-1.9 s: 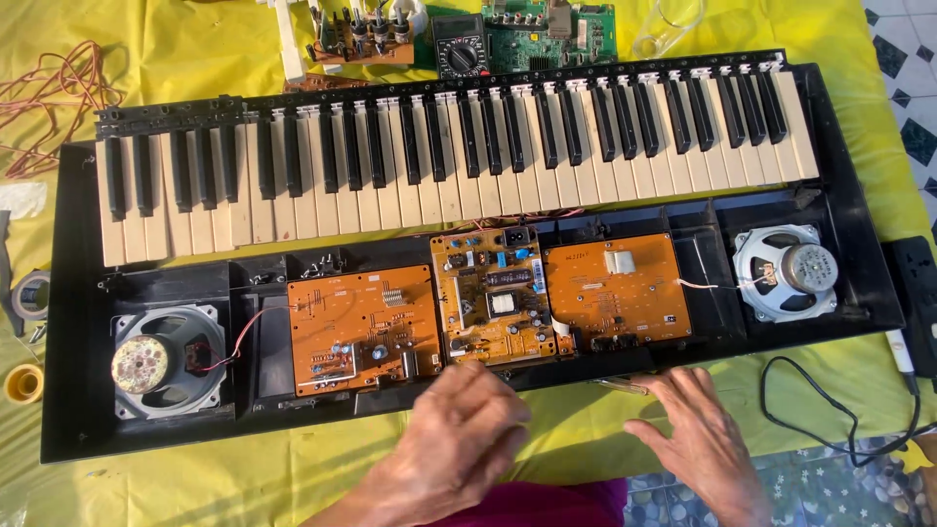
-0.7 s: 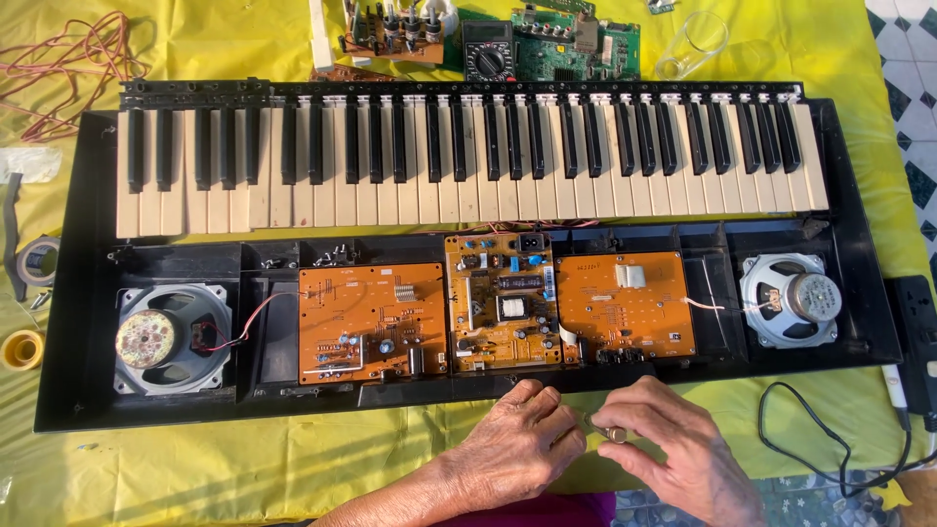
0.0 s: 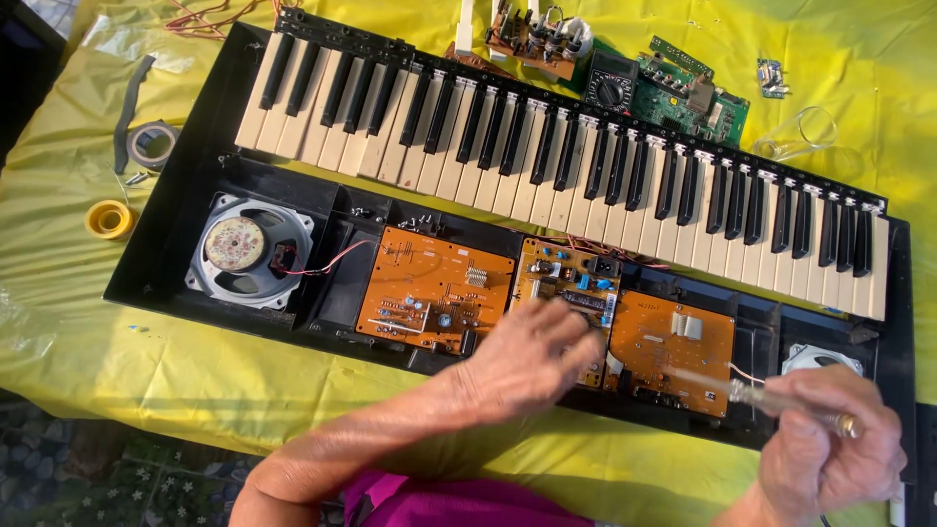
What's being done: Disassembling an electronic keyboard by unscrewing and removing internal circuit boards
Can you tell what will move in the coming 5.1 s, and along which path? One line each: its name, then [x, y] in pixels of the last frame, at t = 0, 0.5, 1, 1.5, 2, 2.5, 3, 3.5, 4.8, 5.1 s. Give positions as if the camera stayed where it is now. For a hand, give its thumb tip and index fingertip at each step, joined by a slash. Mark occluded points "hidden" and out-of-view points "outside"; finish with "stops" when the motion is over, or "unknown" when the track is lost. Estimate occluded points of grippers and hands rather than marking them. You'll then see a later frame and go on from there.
clear-handled tester screwdriver: [761, 395] [690, 284] [685, 266] [696, 262] [698, 268] [717, 274] [709, 263] [711, 262] [745, 310] [729, 305]
left hand: [564, 345]/[586, 345] [582, 262]/[595, 252] [587, 259]/[590, 258] [601, 257]/[606, 258] [611, 280]/[614, 272] [599, 259]/[602, 255] [598, 236]/[596, 239] [603, 236]/[605, 239] [653, 521]/[673, 497] [648, 481]/[685, 488]
right hand: [797, 412]/[808, 388] [701, 291]/[708, 272] [684, 268]/[692, 256] [698, 261]/[700, 253] [694, 264]/[695, 257] [715, 271]/[716, 261] [707, 272]/[711, 262] [699, 269]/[703, 258] [693, 306]/[697, 287] [678, 300]/[693, 284]

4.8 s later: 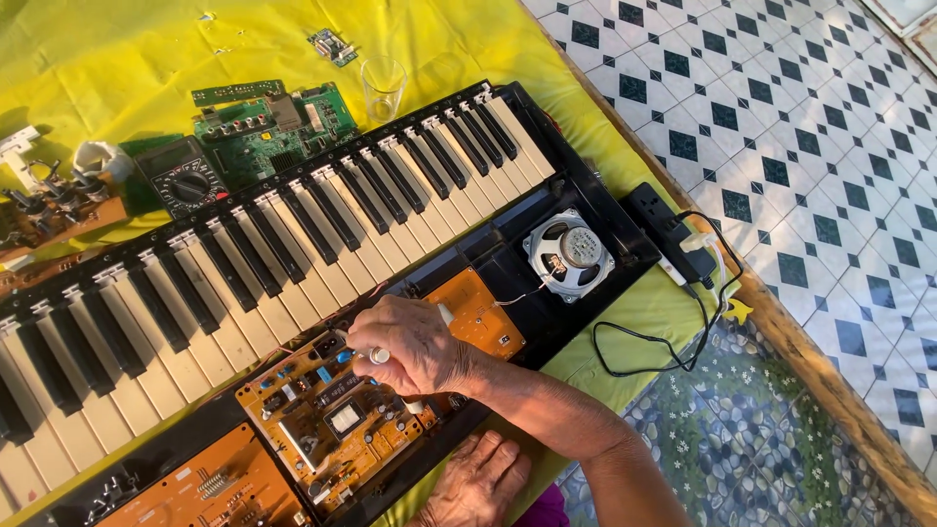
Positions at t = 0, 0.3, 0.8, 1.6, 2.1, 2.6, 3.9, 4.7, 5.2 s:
clear-handled tester screwdriver: [373, 354] [369, 351] [376, 346] [378, 336] [369, 329] [348, 344] [338, 331] [339, 308] [302, 343]
left hand: [526, 498]/[529, 455] [499, 472]/[522, 451] [500, 465]/[521, 454] [509, 456]/[519, 453] [499, 474]/[514, 458] [498, 478]/[506, 469] [268, 378]/[267, 381] [258, 382]/[262, 379] [264, 377]/[264, 379]
right hand: [358, 366]/[352, 340] [353, 360]/[351, 335] [355, 356]/[357, 331] [359, 347]/[360, 319] [362, 336]/[360, 319] [359, 349]/[360, 323] [323, 342]/[322, 325] [316, 332]/[315, 331] [285, 342]/[284, 340]

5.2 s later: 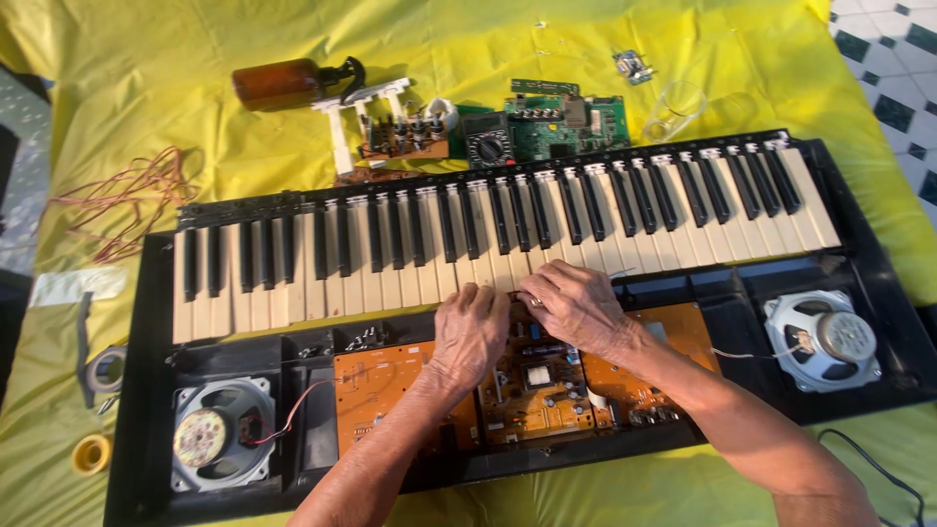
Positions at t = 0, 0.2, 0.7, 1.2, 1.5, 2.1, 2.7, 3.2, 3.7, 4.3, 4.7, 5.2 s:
clear-handled tester screwdriver: [537, 300] [538, 299] [532, 300] [564, 281] [604, 287] [587, 293] [580, 301] [578, 304] [595, 291] [545, 361] [572, 384] [604, 366]
left hand: [496, 313]/[497, 314] [501, 312]/[502, 309] [506, 310]/[508, 303] [482, 282]/[490, 278] [483, 276]/[487, 267] [517, 296]/[520, 299] [528, 301]/[521, 308] [529, 302]/[525, 305] [490, 367]/[499, 358] [477, 441]/[477, 431] stops
right hand: [524, 293]/[526, 291] [527, 296]/[525, 291] [520, 295]/[518, 295] [547, 277]/[547, 273] [576, 288]/[580, 266] [559, 299]/[563, 281] [554, 308]/[557, 297] [553, 308]/[556, 299] [594, 286]/[592, 284] [544, 363]/[539, 359] [562, 406]/[558, 378] [610, 378]/[613, 356]

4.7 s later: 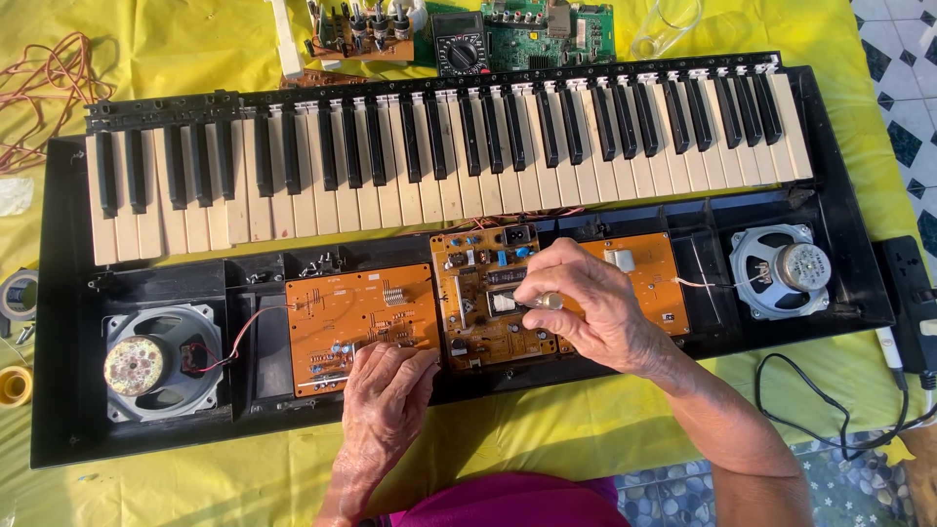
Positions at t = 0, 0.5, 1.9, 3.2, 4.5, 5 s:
clear-handled tester screwdriver: [536, 300] [571, 282] [603, 242] [583, 246] [592, 226] [580, 233]
left hand: [434, 362]/[435, 351] [430, 362]/[433, 353] [433, 360]/[434, 350] [462, 362]/[462, 350] [515, 314]/[515, 302] [561, 248]/[556, 242]
right hand: [525, 322]/[521, 294] [576, 294]/[581, 272] [589, 239]/[597, 231] [566, 250]/[584, 232] [571, 231]/[582, 210] [563, 226]/[559, 214]

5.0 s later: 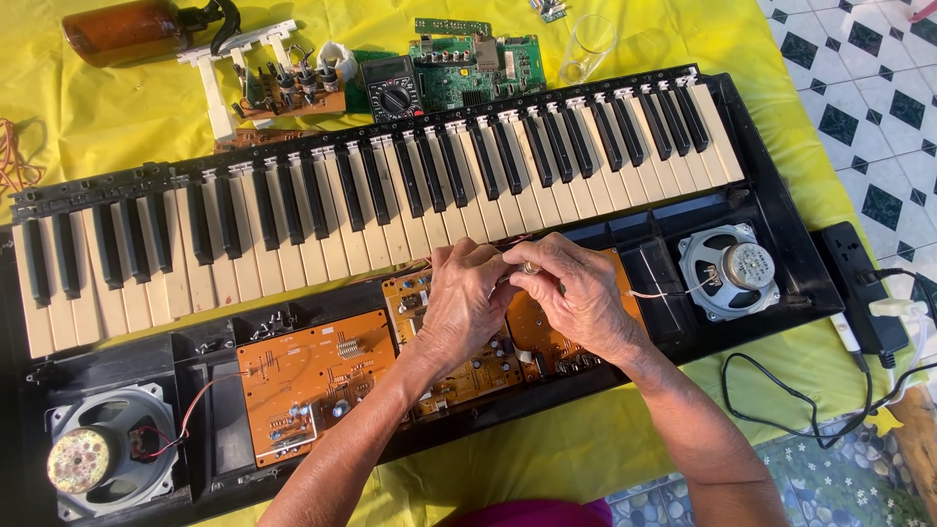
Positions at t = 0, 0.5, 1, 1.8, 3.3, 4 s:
right hand: [510, 265]/[504, 254] [513, 265]/[527, 247] [504, 268]/[517, 254] [509, 270]/[523, 248] [509, 264]/[503, 242] [504, 262]/[502, 245]

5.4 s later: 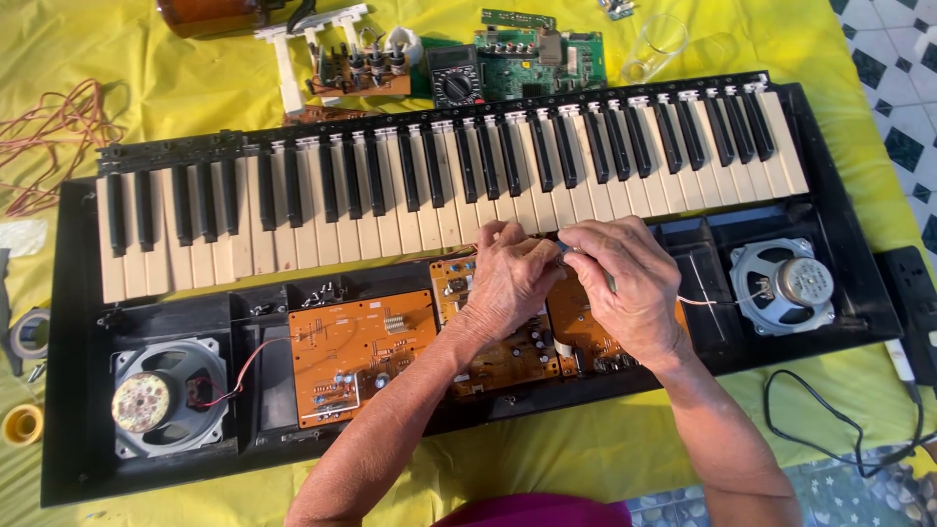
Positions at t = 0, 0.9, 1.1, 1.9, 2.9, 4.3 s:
clear-handled tester screwdriver: [567, 250] [572, 251] [582, 250] [574, 257] [592, 246] [656, 258]
left hand: [566, 269]/[548, 262] [547, 278]/[536, 274] [550, 275]/[537, 274] [549, 277]/[545, 273] [554, 263]/[552, 262] [542, 254]/[537, 258]
right hand: [564, 248]/[560, 232] [569, 248]/[568, 233] [573, 254]/[578, 233] [563, 249]/[574, 239] [564, 246]/[596, 225] [651, 253]/[667, 246]

